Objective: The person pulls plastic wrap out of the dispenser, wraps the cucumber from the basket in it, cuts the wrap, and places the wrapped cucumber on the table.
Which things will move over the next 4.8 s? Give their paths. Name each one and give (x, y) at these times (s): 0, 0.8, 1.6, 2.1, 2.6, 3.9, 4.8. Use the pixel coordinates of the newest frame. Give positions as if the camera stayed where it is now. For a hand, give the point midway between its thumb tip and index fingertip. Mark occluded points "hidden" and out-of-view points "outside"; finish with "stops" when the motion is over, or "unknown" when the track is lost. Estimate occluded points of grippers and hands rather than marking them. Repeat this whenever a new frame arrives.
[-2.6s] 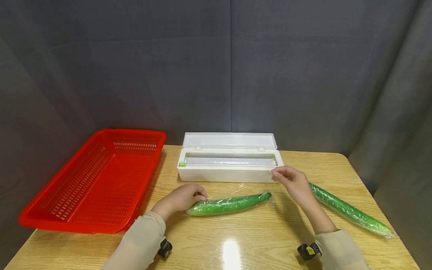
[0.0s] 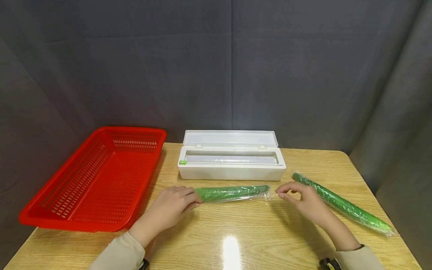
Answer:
clear plastic wrap sheet: (232, 195) (232, 202) (230, 195) (229, 193) (228, 190) (228, 187) (228, 185)
left hand: (201, 200) (202, 210) (200, 187) (202, 188) (203, 183) stops
right hand: (275, 190) (271, 202) (265, 183) (259, 186) stops

